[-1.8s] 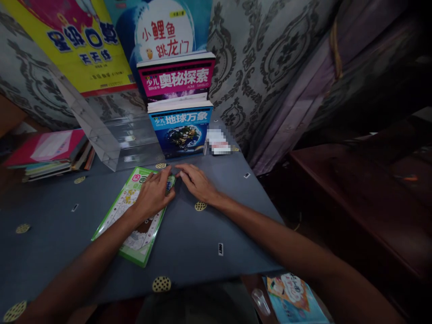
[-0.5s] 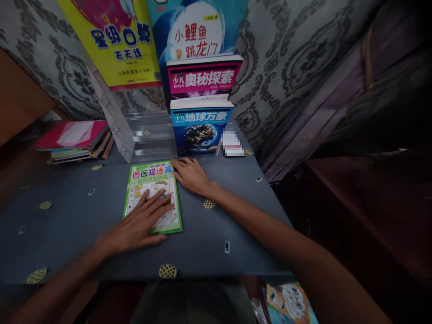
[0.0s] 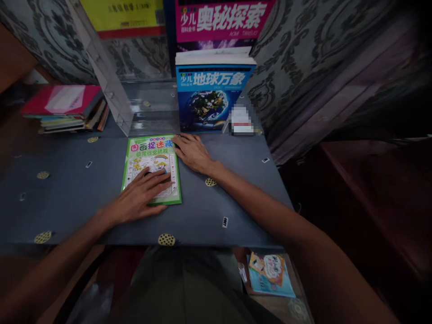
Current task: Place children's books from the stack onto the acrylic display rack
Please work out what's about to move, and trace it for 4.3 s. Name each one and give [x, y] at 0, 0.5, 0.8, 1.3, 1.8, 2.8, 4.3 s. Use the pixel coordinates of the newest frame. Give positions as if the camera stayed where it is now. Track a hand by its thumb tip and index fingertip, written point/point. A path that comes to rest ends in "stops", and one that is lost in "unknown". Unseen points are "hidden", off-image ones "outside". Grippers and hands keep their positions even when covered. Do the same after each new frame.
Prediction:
left hand: [164, 204]/[174, 183] [163, 204]/[173, 185] [162, 203]/[174, 185] [161, 201]/[174, 184] [161, 200]/[174, 185] [160, 200]/[174, 181] [124, 152]/[129, 147]
right hand: [174, 149]/[170, 142] [182, 179]/[172, 174] [183, 181]/[171, 178] [182, 185]/[170, 183] [176, 205]/[177, 207] [167, 166]/[165, 151] [166, 180]/[170, 155]

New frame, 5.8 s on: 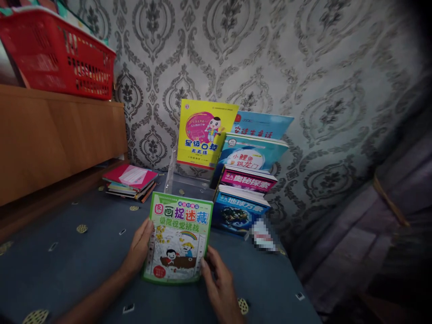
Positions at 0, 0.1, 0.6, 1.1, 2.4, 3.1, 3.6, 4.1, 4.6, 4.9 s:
green picture puzzle book: [178, 239] [178, 239] [176, 239] [179, 233] [192, 133] [194, 140] [193, 141] [194, 142] [193, 143] [195, 146]
left hand: [151, 219]/[153, 217] [152, 220]/[155, 218] [157, 220]/[163, 216] [160, 231]/[169, 218] [167, 138]/[168, 134] [173, 143]/[174, 139] [172, 144]/[174, 139] [173, 144]/[176, 138] [172, 146]/[174, 141] [174, 147]/[176, 142]
right hand: [202, 258]/[197, 242] [201, 259]/[197, 241] [201, 257]/[196, 242] [201, 252]/[196, 242] [211, 148]/[208, 146] [215, 152]/[213, 153] [214, 152]/[212, 153] [216, 154]/[214, 154] [216, 155]/[213, 155] [217, 152]/[214, 143]

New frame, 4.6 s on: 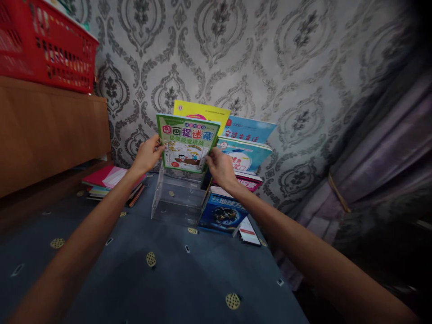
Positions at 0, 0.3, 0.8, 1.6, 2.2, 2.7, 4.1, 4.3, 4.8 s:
green picture puzzle book: [186, 145] [187, 148] [188, 150] [189, 159] stops
left hand: [164, 147]/[166, 142] [165, 148]/[167, 143] [167, 148]/[169, 146] [168, 156]/[169, 155] [168, 155]/[167, 154] [167, 152]/[167, 150] [165, 150]/[167, 150] stops
right hand: [208, 157]/[205, 157] [210, 154]/[206, 145] [219, 147]/[216, 131] [213, 164]/[202, 154] [201, 174]/[192, 165] [201, 174]/[191, 164] [198, 172]/[189, 162] [196, 169]/[189, 159] [193, 170]/[186, 162]

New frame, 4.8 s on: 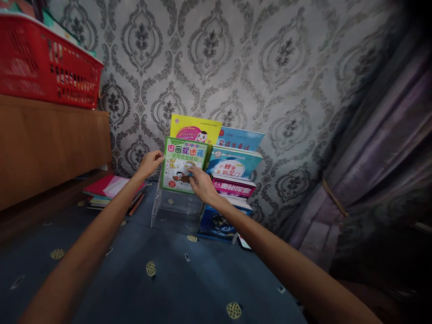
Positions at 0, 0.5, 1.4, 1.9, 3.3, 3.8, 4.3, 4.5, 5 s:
glossy pink book: [112, 186] [112, 186] [112, 186] [112, 186] [112, 186] [112, 186] [116, 187] [116, 188] [116, 195]
left hand: [164, 158]/[163, 160] [162, 160]/[162, 159] [165, 161]/[164, 160] [165, 161]/[163, 162] [163, 165]/[163, 167] [153, 179]/[156, 173] [132, 203]/[125, 191] [129, 205]/[125, 192] [116, 212]/[122, 202]
right hand: [190, 178]/[183, 171] [191, 179]/[183, 172] [191, 180]/[184, 173] [191, 181]/[183, 175] [192, 186]/[183, 179] [191, 196]/[184, 189] [181, 253]/[173, 248] [182, 263]/[173, 258] [185, 269]/[175, 268]

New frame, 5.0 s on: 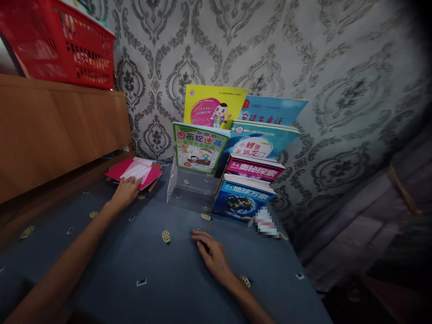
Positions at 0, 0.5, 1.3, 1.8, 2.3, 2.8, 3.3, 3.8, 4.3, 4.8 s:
glossy pink book: [135, 172] [123, 198] [140, 225] [161, 241] [186, 260] [228, 279] [251, 283] [249, 278] [243, 275] [244, 279]
left hand: [137, 188]/[141, 179] [114, 221]/[128, 211] [128, 214]/[123, 206] unknown
right hand: [197, 241]/[188, 239] [198, 242]/[188, 240] [200, 245]/[190, 240] [233, 245]/[224, 238] [248, 247]/[239, 239] [256, 247]/[248, 240] [263, 254]/[253, 246] [259, 253]/[249, 244] [239, 266]/[226, 248] [232, 263]/[225, 246]

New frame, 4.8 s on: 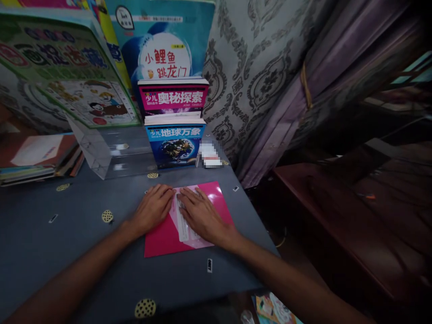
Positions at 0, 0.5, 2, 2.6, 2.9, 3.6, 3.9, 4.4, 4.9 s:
glossy pink book: [188, 218] [190, 218] [192, 223] [182, 222] stops
left hand: [171, 198]/[177, 195] [172, 199]/[176, 196] [156, 222]/[171, 217] [162, 210]/[165, 207] [161, 210]/[164, 207] [162, 210]/[166, 204] stops
right hand: [181, 207]/[173, 196] [203, 196]/[196, 190] [211, 196]/[216, 208] [163, 201]/[158, 194] [151, 197]/[148, 188] [196, 190]/[191, 181] [195, 192]/[192, 181] [174, 247]/[163, 238] [151, 322]/[146, 273]

